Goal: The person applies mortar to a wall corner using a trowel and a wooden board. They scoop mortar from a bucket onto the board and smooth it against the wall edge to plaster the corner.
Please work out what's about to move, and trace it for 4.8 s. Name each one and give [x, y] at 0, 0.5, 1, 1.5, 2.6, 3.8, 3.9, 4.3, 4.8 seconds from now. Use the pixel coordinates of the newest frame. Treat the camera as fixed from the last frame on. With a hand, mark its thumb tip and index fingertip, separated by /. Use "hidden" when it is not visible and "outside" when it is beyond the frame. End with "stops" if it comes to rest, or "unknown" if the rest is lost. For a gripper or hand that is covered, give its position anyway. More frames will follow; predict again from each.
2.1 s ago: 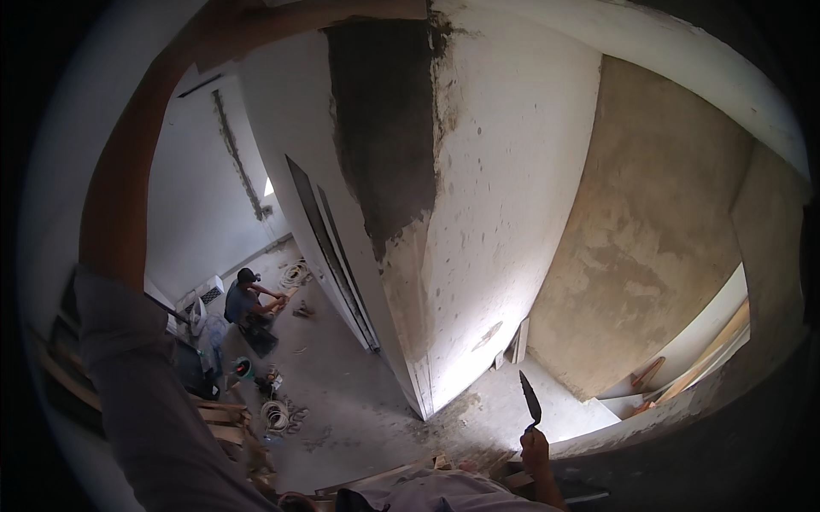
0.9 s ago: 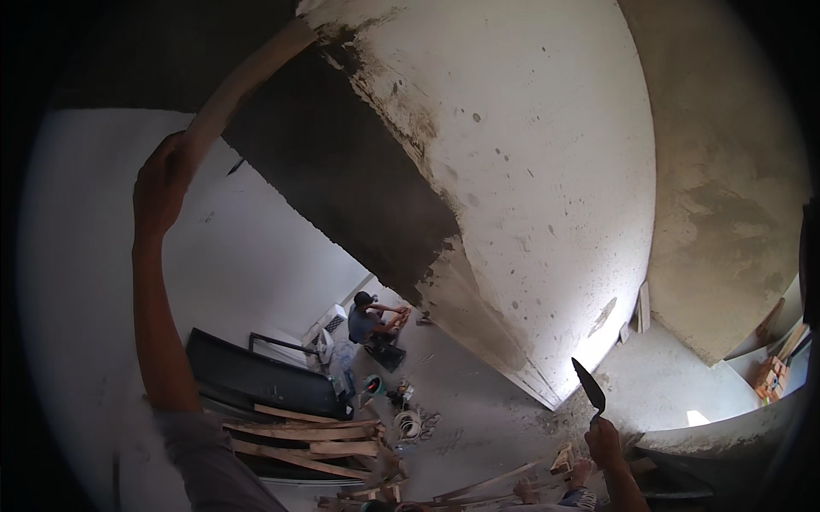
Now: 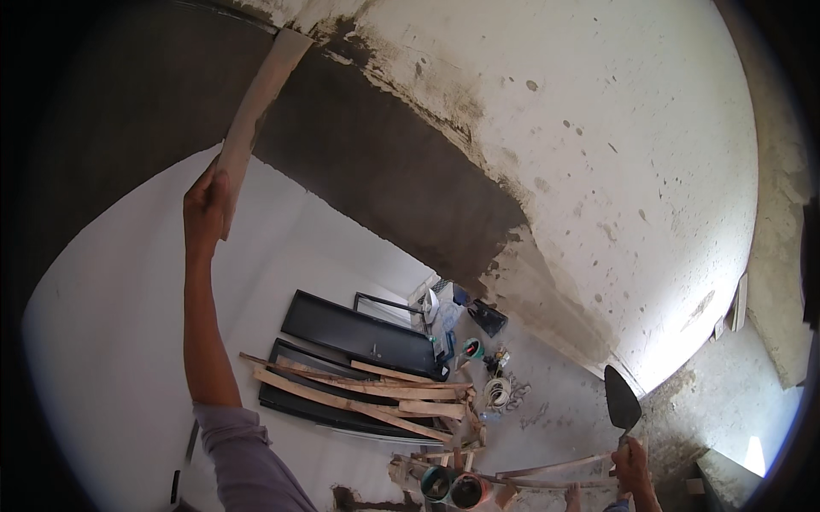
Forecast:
wooden board: [246, 122] [240, 187] [422, 378] [420, 418] [450, 478] outside outside outside outside
metal trowel with wooden handle: [624, 412] [633, 416] [482, 375] [486, 423] [501, 488] [425, 491] [433, 488] [467, 487] [478, 492]
left hand: [223, 173]/[223, 159] [220, 245]/[217, 231] [410, 408]/[428, 403] [411, 442]/[425, 431] [450, 489]/[457, 482] outside outside outside outside
right hand: [616, 457]/[625, 442] [621, 463]/[628, 449] [504, 420]/[505, 419] [506, 445]/[511, 450] [525, 498]/[515, 489] [441, 493]/[439, 488] [446, 491]/[449, 485] [475, 488]/[479, 482] [483, 493]/[486, 489]

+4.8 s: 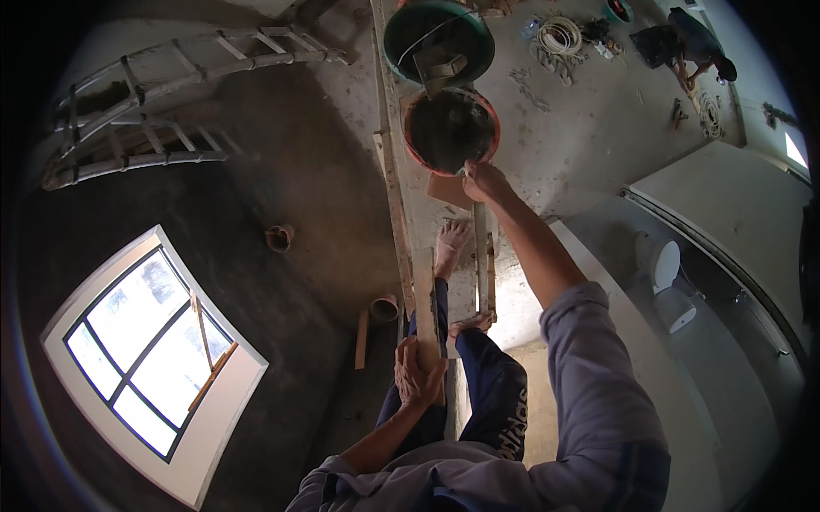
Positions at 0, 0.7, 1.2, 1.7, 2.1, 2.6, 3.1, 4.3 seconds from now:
wooden board: [427, 320] [431, 319] [432, 318] [430, 318] [430, 315] [431, 316] [432, 313] [534, 286]
metal trowel with wooden handle: [461, 154] [446, 161] [439, 163] [436, 159] [445, 152] [444, 154] [431, 150] [665, 428]
left hand: [443, 364]/[417, 339] [447, 365]/[420, 340] [446, 365]/[418, 338] [445, 365]/[416, 336] [443, 364]/[416, 335] [444, 365]/[418, 337] [443, 362]/[420, 336] [510, 351]/[495, 322]
right hand: [467, 177]/[472, 170] [464, 177]/[466, 183] [460, 176]/[458, 184] [461, 170]/[454, 176] [471, 170]/[455, 178] [462, 166]/[461, 176] [449, 170]/[446, 176] [628, 473]/[629, 443]

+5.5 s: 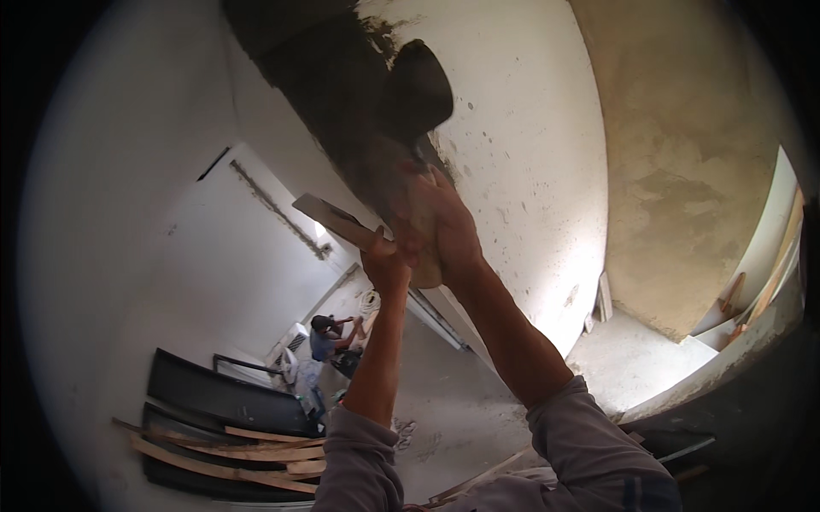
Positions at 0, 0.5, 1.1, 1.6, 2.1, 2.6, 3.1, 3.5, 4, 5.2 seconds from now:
wooden board: [348, 228] [351, 232] [355, 238] [346, 249] [358, 244] [355, 248] [362, 244] [356, 251] [362, 250] [363, 244]
metal trowel with wooden handle: [418, 113] [360, 72] [331, 63] [301, 50] [327, 70] [312, 51] [313, 69] [266, 95] [335, 114] [427, 44]
left hand: [406, 233]/[381, 223] [399, 247]/[388, 250] [411, 239]/[380, 261] [391, 250]/[372, 266] [400, 242]/[386, 256] [399, 245]/[373, 261] [402, 243]/[390, 257] [395, 251]/[385, 259] [398, 247]/[388, 255] [404, 242]/[390, 252]
right hand: [424, 179]/[404, 165] [359, 118]/[340, 116] [327, 110]/[315, 115] [291, 90]/[293, 95] [330, 137]/[328, 129] [314, 109]/[314, 103] [312, 132]/[317, 118] [272, 175]/[287, 145] [368, 185]/[362, 154] [463, 60]/[460, 74]

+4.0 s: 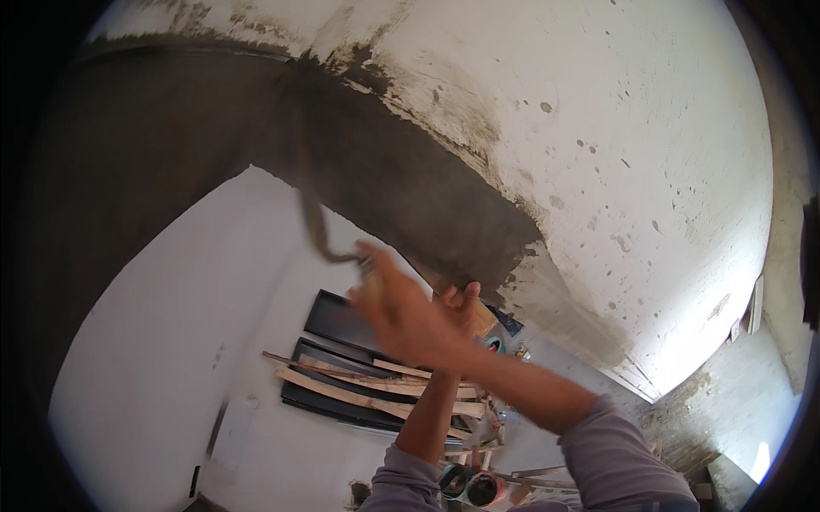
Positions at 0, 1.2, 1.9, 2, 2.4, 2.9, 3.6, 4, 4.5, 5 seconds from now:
wooden board: [438, 283] [436, 280] [435, 278] [435, 278] [433, 280] [435, 280] [436, 279] [438, 267] [460, 247] [439, 363]
metal trowel with wooden handle: [315, 224] [362, 103] [368, 91] [394, 87] [403, 137] [323, 162] [267, 180] [297, 173] [350, 306] [464, 355]
left hand: [475, 282]/[472, 284] [477, 282]/[468, 285] [478, 284]/[468, 286] [477, 285]/[466, 287] [475, 285]/[464, 283] [471, 292]/[455, 284] [479, 281]/[472, 285] [481, 279]/[469, 283] [495, 271]/[476, 259] [438, 383]/[441, 357]
right hand: [357, 298]/[363, 248] [422, 103]/[445, 113] [441, 90]/[428, 68] [485, 98]/[463, 71] [461, 167]/[445, 147] [354, 218]/[353, 221] [277, 250]/[295, 217] [306, 227]/[326, 193] [370, 353]/[374, 322] [480, 410]/[486, 393]

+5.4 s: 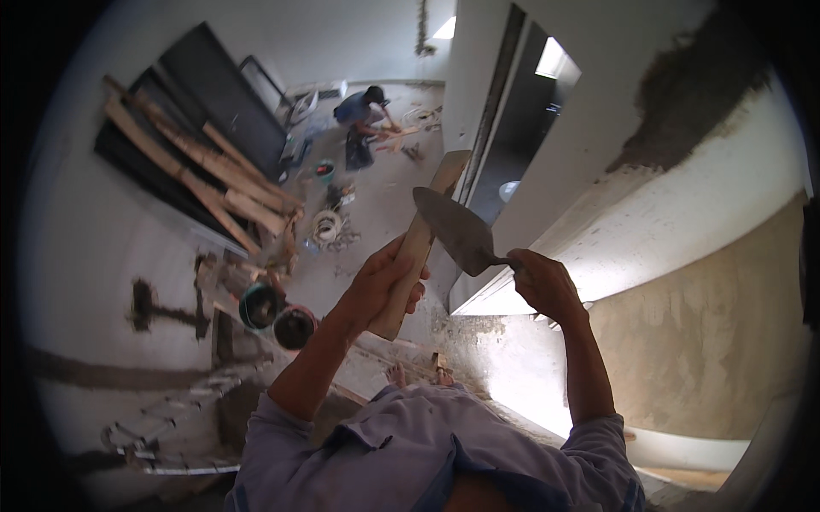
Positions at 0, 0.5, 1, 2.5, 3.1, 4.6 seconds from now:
wooden board: [418, 243] [343, 313] [313, 392] [254, 317] [255, 316] [397, 224]
metal trowel with wooden handle: [466, 243] [456, 266] [358, 364] [340, 337] [301, 322] hidden
left hand: [411, 255]/[420, 237] [342, 330]/[347, 307] [334, 399]/[318, 388] [251, 336]/[247, 336] [250, 331]/[248, 331] [343, 244]/[349, 211]
right hand: [517, 273]/[512, 258] [490, 308]/[488, 296] [400, 370]/[382, 358] [356, 347]/[355, 340] [318, 334]/[311, 325] [380, 238]/[372, 242]

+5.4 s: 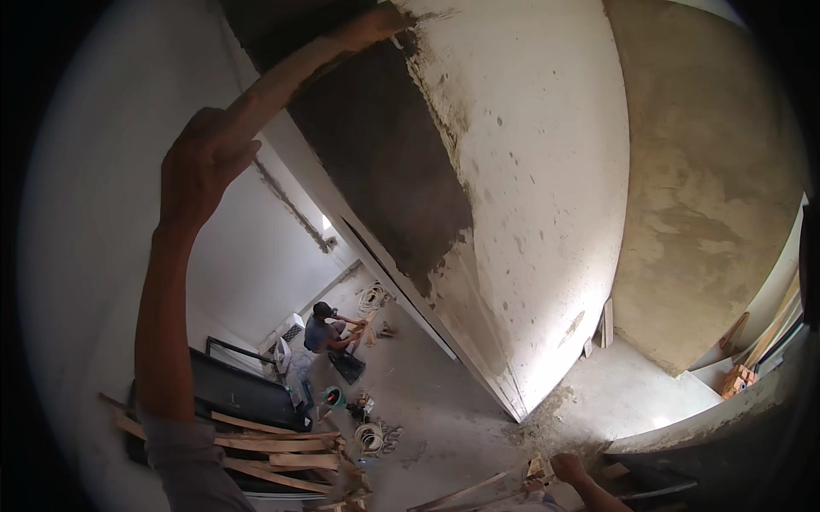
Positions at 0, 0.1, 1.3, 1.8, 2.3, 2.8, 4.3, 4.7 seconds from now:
wooden board: [288, 74] [289, 75] [275, 59] [263, 63] [244, 77] [217, 96] [237, 86] [192, 345]
left hand: [249, 146]/[253, 93] [248, 145]/[252, 93] [233, 122]/[237, 75] [219, 132]/[223, 83] [199, 149]/[202, 100] [169, 189]/[166, 143] [197, 168]/[191, 132] [200, 427]/[174, 402]
right hand: [550, 461]/[551, 461] [555, 466]/[556, 467] [542, 463]/[541, 459] [547, 462]/[547, 458] [543, 466]/[545, 460] [546, 465]/[546, 459] [542, 465]/[541, 460] [529, 480]/[530, 474]

